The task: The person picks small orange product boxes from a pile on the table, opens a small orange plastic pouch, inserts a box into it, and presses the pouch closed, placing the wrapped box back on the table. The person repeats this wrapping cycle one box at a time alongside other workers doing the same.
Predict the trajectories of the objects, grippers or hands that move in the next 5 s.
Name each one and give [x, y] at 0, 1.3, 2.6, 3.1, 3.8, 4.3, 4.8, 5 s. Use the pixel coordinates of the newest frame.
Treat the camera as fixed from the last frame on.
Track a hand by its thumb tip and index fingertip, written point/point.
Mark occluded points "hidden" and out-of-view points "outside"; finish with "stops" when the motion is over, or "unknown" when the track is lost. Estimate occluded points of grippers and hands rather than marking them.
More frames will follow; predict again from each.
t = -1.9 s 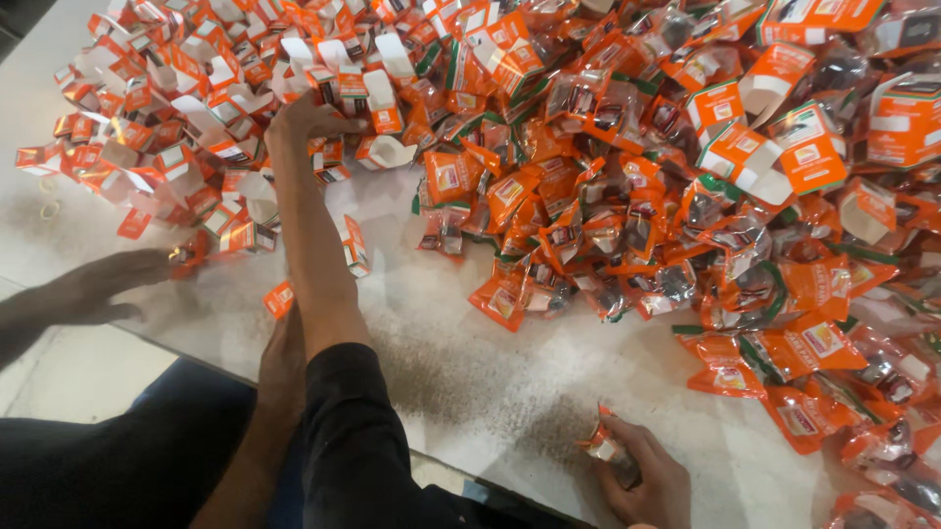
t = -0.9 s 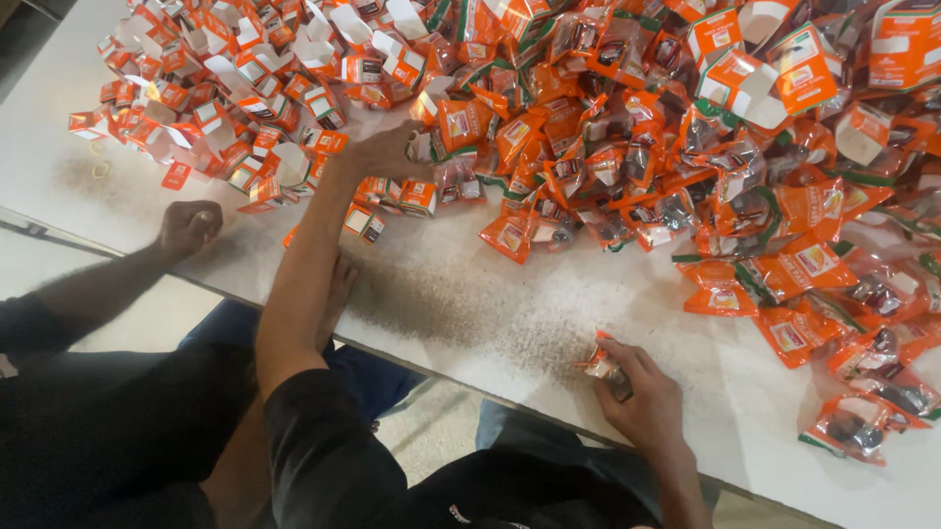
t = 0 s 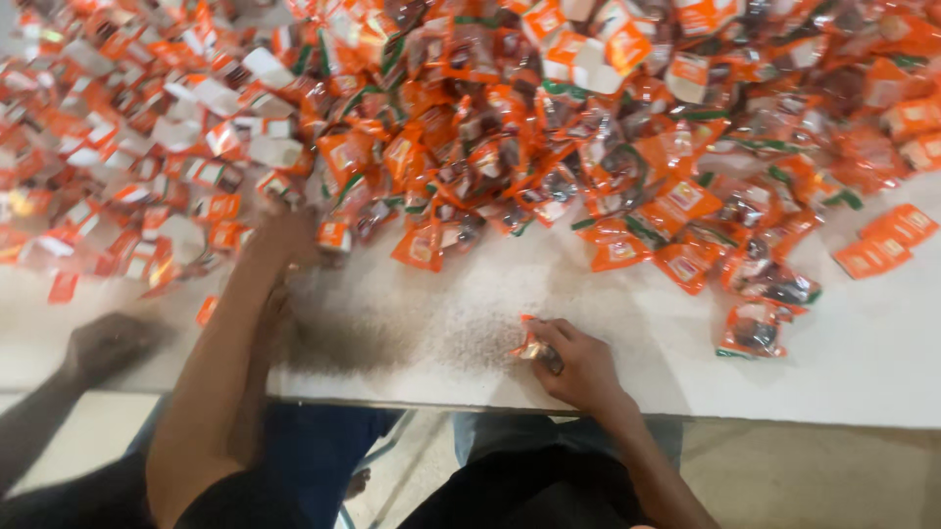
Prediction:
small orange product box: [279, 191] [698, 313] [698, 313] [710, 302] [629, 322] stops
small orange product box: [335, 235] [293, 194] [706, 154] [712, 242] stops
orange plastic pouch with dark part: [535, 347] [534, 351] [559, 340] [540, 351] [656, 376] [654, 334] [650, 318] [649, 313]
left hand: [337, 269]/[313, 211] [327, 212]/[283, 178] [633, 152]/[694, 107] [644, 319]/[666, 270] [614, 355]/[609, 298] [631, 357]/[629, 294] [649, 353]/[646, 293] [652, 351]/[648, 291]
right hand: [536, 360]/[529, 325] [532, 368]/[525, 334] [563, 359]/[539, 331] [549, 373]/[528, 350] [646, 377]/[648, 367] [680, 328]/[658, 305] [650, 341]/[667, 312] [652, 331]/[658, 315]

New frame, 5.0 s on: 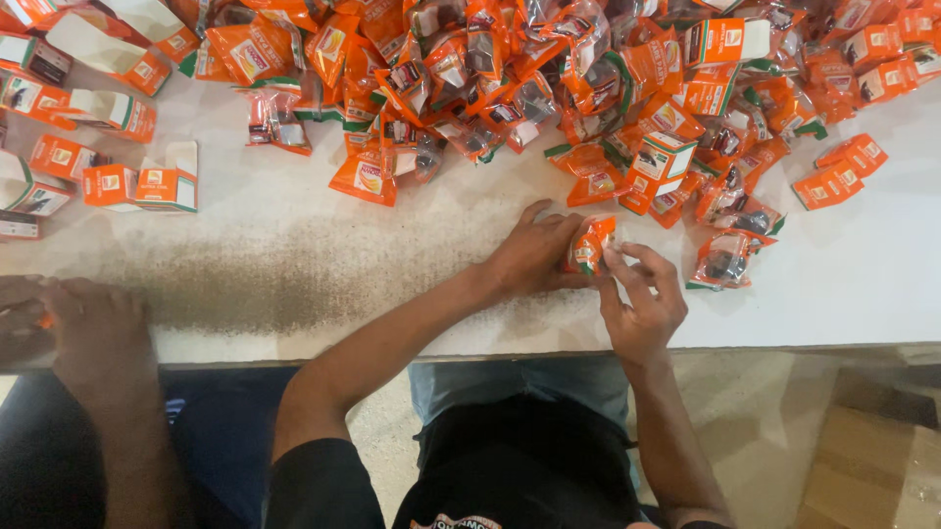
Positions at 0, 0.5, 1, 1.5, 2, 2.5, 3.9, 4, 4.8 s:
small orange product box: [579, 248] [586, 255] [594, 256] [594, 257] [595, 236] [603, 227] [601, 239] [599, 243] [465, 172]
small orange product box: [662, 163] [662, 163] [662, 163] [662, 163] [662, 163] [662, 163] [662, 163] [662, 163] [685, 153]
left hand: [592, 285]/[588, 222] [585, 286]/[589, 229] [591, 291]/[594, 231] [588, 293]/[587, 233] [581, 272]/[573, 212] [578, 260]/[592, 212] [584, 258]/[593, 244] [587, 259]/[595, 242] [551, 225]/[573, 209]
right hand: [596, 264]/[605, 247] [586, 282]/[605, 246] [599, 282]/[597, 255] [586, 269]/[594, 247] [570, 273]/[611, 225] [578, 266]/[594, 233] [597, 257]/[603, 239] [601, 256]/[605, 239] [652, 186]/[732, 130]

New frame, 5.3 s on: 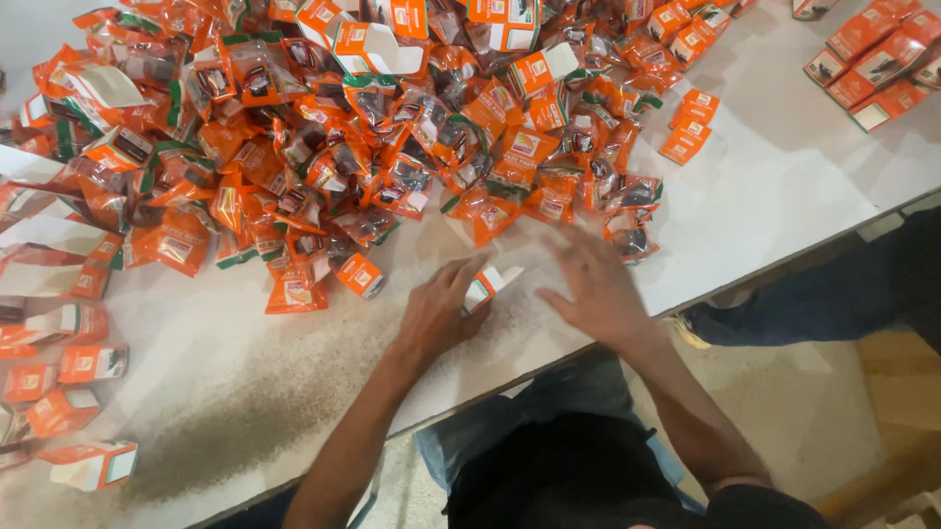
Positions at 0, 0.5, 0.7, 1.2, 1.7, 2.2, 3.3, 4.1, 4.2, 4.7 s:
small orange product box: [482, 287] [480, 269] [475, 282] [501, 277] [504, 270] [497, 271] [497, 257] [497, 265] [500, 271] [497, 275]
orange plastic pouch with dark part: [629, 235] [546, 320] [540, 298] [527, 269] [514, 283] [496, 283] hidden hidden hidden hidden
left hand: [490, 305]/[487, 252] [497, 290]/[476, 287] [495, 297]/[473, 297] [514, 308]/[500, 248] [506, 313]/[508, 251] [507, 305]/[504, 251] [483, 290]/[491, 258] [499, 285]/[497, 267] [496, 292]/[494, 274] [486, 294]/[489, 271]
right hand: [541, 293]/[548, 238] [552, 322]/[532, 288] [544, 309]/[542, 282] [525, 280]/[539, 257] [521, 309]/[510, 273] [502, 282]/[502, 263] [509, 289]/[498, 260] [509, 285]/[513, 276] [514, 286]/[528, 285] [506, 293]/[500, 267]

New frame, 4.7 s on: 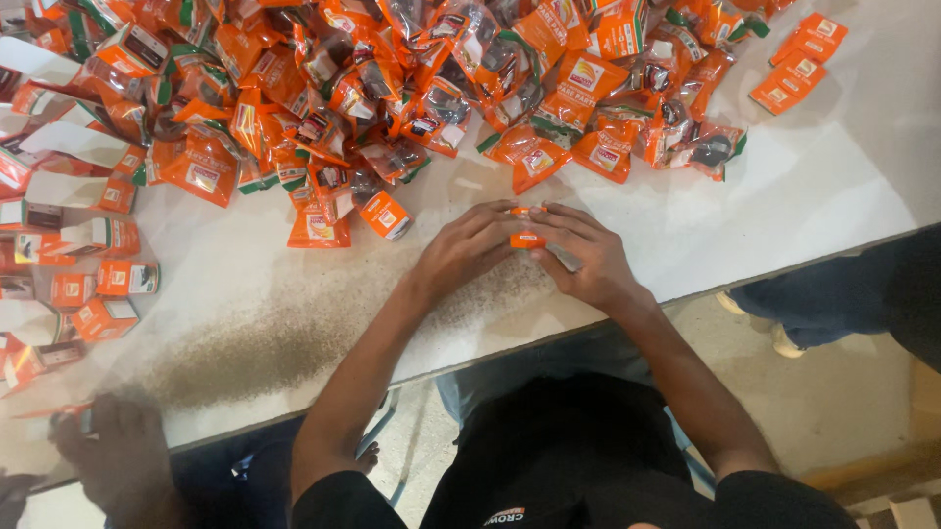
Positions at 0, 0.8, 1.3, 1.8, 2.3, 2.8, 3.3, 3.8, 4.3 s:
small orange product box: [526, 232] [524, 219] [529, 223] [418, 219] stops
orange plastic pouch with dark part: [528, 156] [528, 156] [528, 156] [515, 201] [537, 289] [621, 237] [551, 214] [552, 228] [547, 224]
left hand: [513, 251]/[518, 227] [522, 249]/[521, 231] [536, 243]/[519, 217] [441, 140]/[434, 112] outside [563, 247]/[556, 195] [568, 257]/[549, 166] [570, 255]/[559, 170] [564, 251]/[554, 173]
right hand: [535, 253]/[531, 225] [538, 236]/[537, 225] [555, 255]/[534, 234] [520, 239]/[509, 191] [528, 299]/[531, 278] [654, 223]/[621, 235] [558, 232]/[571, 202] [562, 242]/[557, 223] [550, 236]/[556, 210]

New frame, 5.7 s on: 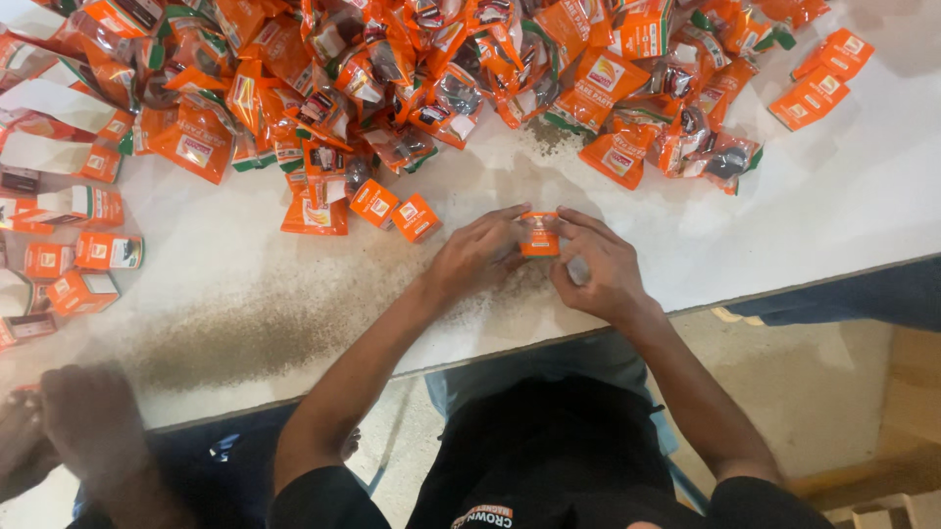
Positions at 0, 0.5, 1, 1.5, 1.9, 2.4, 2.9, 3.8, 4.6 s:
small orange product box: [540, 234] [540, 232] [540, 229] [427, 175] stops
small orange product box: hidden hidden hidden hidden outside [524, 219] [547, 215] [552, 227] [546, 230]
orange plastic pouch with dark part: [617, 154] [617, 154] [617, 154] [603, 173] [592, 259] [540, 372] [546, 223] stops
left hand: [525, 256]/[529, 236] [531, 259]/[534, 242] [533, 244]/[523, 224] [603, 71]/[648, 6] [640, 11]/[630, 8] [547, 247]/[541, 195] [562, 258]/[550, 168] [564, 266]/[550, 166] [556, 267]/[546, 173]
right hand: [556, 258]/[564, 258] [552, 250]/[550, 235] [557, 264]/[549, 240] [594, 209]/[587, 172] [590, 291]/[585, 271] [536, 374]/[523, 346] [551, 228]/[559, 222] [561, 253]/[558, 222] [551, 257]/[550, 230]

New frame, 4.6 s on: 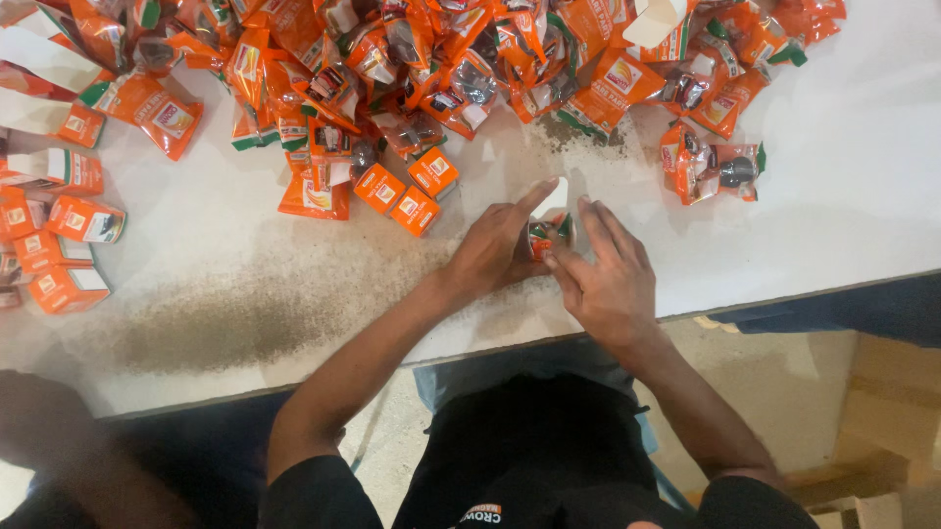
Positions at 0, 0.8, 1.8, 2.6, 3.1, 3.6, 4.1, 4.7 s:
small orange product box: [545, 235] [554, 220] [547, 235] [548, 238] [496, 182] hidden hidden [471, 144]
orange plastic pouch with dark part: [684, 162] [684, 162] [684, 162] [684, 162] [684, 162] [606, 214] [624, 219] [619, 203]
small orange product box: [659, 21] [659, 21] [659, 21] [659, 21] [659, 21] [671, 5] [721, 65] [721, 65]
small orange product box: hidden hidden hidden hidden hidden hidden [611, 121] [515, 246]
left hand: [551, 272]/[550, 179] [535, 253]/[539, 209] [526, 259]/[536, 239] [538, 276]/[537, 255] [503, 222]/[509, 191] outside [605, 92]/[667, 63] [544, 243]/[545, 204]
right hand: [549, 262]/[549, 236] [548, 261]/[554, 225] [555, 263]/[564, 257] [558, 268]/[553, 248] [594, 251]/[598, 210] [606, 253]/[595, 232] [635, 246]/[650, 221] [544, 244]/[555, 213]

